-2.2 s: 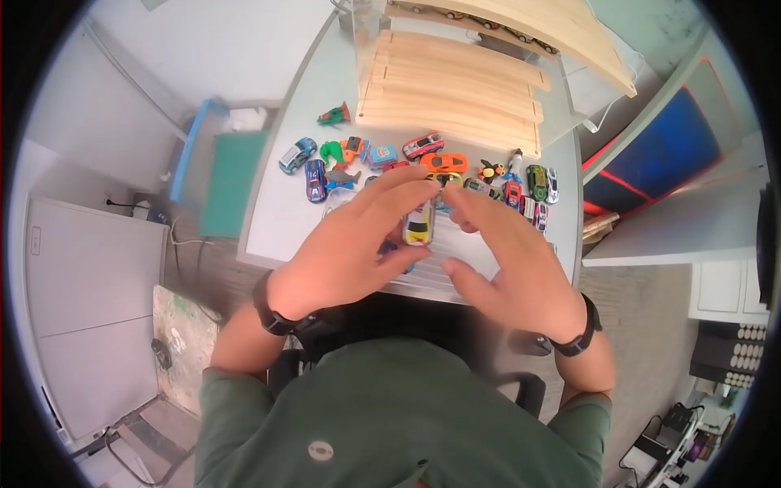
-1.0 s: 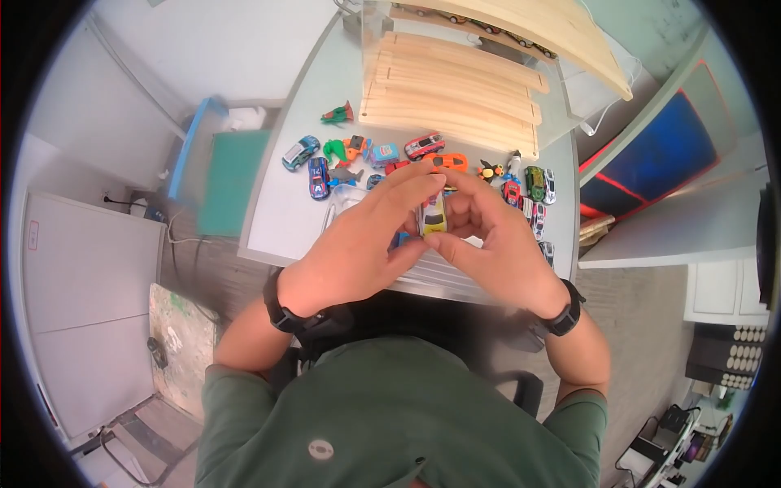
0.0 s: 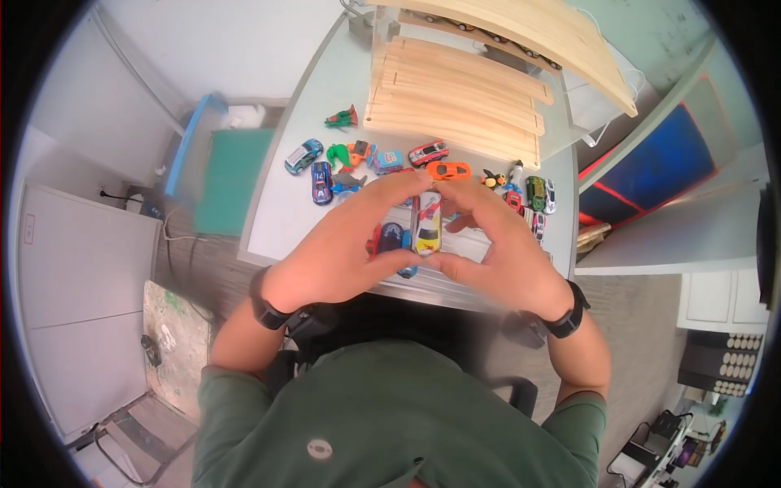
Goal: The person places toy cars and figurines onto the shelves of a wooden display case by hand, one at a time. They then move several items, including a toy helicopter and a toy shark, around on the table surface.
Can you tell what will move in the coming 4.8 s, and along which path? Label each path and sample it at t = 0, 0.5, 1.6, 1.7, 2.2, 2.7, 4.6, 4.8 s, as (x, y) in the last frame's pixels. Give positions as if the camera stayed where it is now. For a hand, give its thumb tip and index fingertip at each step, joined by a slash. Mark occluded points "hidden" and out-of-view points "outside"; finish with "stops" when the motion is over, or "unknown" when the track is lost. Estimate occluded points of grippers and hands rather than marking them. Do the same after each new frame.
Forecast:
white and yellow toy rally car: (427, 222) (422, 235) (403, 43) (403, 44) (402, 45) (404, 43) stops
left hand: (408, 259)/(425, 178) (403, 271)/(419, 193) (298, 219)/(287, 177) (299, 220)/(289, 176) unknown
right hand: (432, 263)/(436, 183) (431, 270)/(430, 195) (393, 57)/(411, 33) (395, 58)/(411, 34) (400, 59)/(411, 36) (392, 56)/(413, 39) (416, 52)/(417, 32) (416, 51)/(417, 32)

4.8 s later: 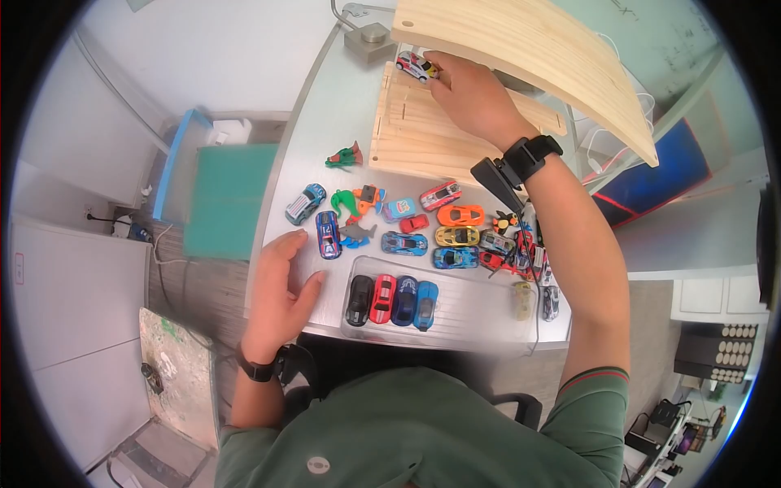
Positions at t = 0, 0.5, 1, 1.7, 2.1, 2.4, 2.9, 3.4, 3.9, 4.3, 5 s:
silver and black toy car: (550, 301) (550, 301) (550, 301) (550, 301) (550, 301) (550, 301) (550, 301) (550, 301) (553, 302) (554, 303) (499, 114)
left hand: (316, 277)/(302, 236) (314, 278)/(305, 236) (314, 278)/(305, 236) (313, 273)/(303, 236) (313, 273)/(303, 236) (319, 281)/(309, 243) (320, 279)/(310, 245) (317, 278)/(312, 245) (317, 278)/(312, 245) (314, 277)/(308, 244) (319, 281)/(316, 248)
right hand: (429, 81)/(429, 56) (431, 81)/(430, 56) (462, 93)/(455, 63) (511, 234)/(507, 193) (486, 326)/(484, 298) (469, 331)/(467, 307) (484, 328)/(483, 305) (569, 296)/(574, 274) (548, 318)/(561, 302) (552, 319)/(563, 307) (508, 137)/(515, 127)

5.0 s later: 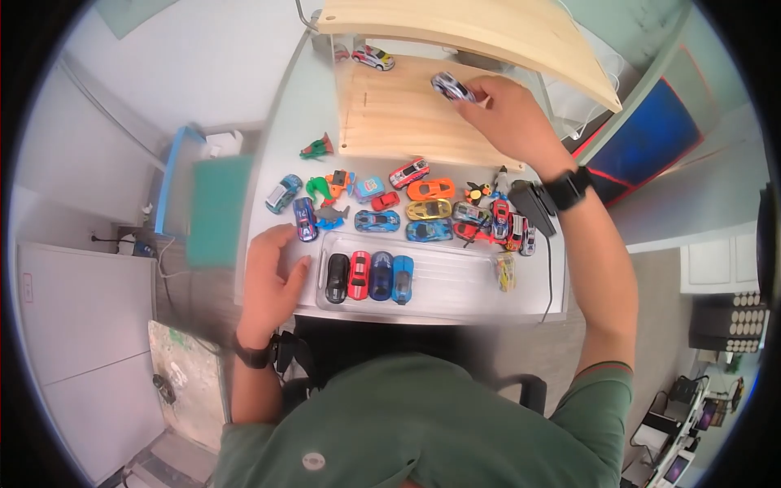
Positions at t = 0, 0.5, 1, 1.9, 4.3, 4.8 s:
silver and black toy car: (450, 87) (416, 56) (409, 55) stops
right hand: (460, 105)/(470, 97) (421, 69)/(438, 67) (413, 68)/(429, 62) (409, 66)/(426, 60) (421, 69)/(429, 63) (421, 68)/(430, 66)

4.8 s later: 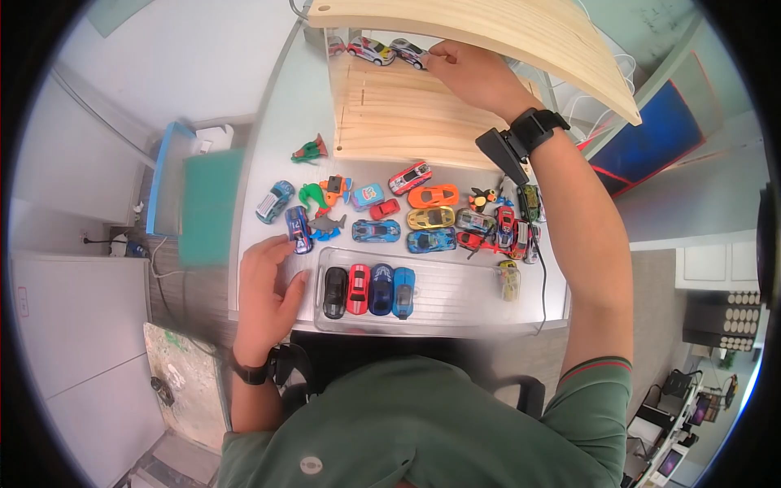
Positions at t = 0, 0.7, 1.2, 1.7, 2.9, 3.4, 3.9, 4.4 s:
right hand: (425, 63)/(433, 61) (425, 65)/(433, 58) (437, 69)/(446, 56) (534, 187)/(534, 166) (543, 246)/(545, 229) (532, 245)/(534, 227) (536, 247)/(538, 232) (531, 217)/(534, 200)

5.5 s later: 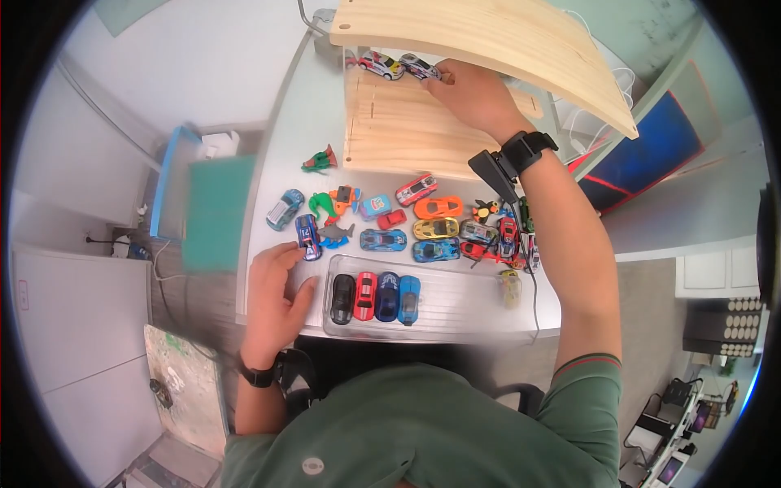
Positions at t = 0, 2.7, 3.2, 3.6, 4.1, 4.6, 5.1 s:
right hand: (425, 86)/(441, 75) (422, 88)/(437, 75) (420, 90)/(437, 69) (448, 111)/(456, 83) (531, 220)/(532, 198) (540, 278)/(545, 259) (536, 272)/(551, 254)

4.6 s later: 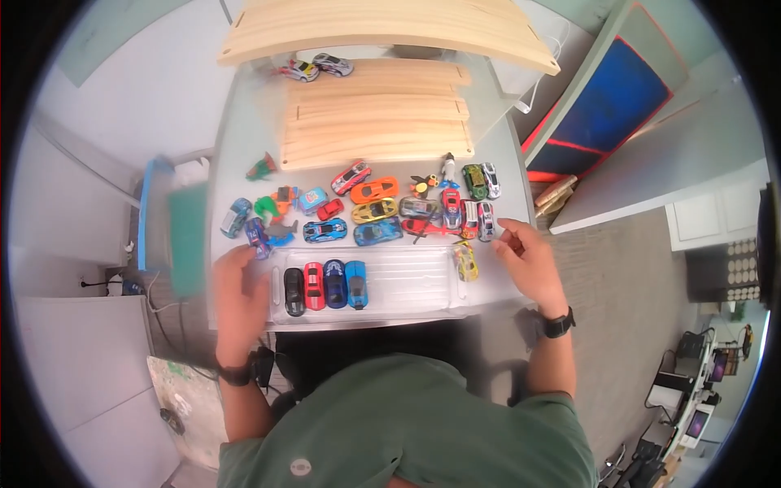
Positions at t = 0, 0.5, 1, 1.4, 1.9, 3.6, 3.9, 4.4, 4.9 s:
red and white toy car: (470, 218) (470, 218) (470, 218) (471, 212) (479, 199) (367, 60) stops
right hand: (496, 245)/(500, 224) (492, 239)/(505, 218) (469, 234)/(484, 227) (472, 233)/(487, 227) (483, 219)/(497, 211) (371, 68)/(389, 68) (371, 70)/(387, 68) (375, 68)/(383, 63) (376, 67)/(384, 61)

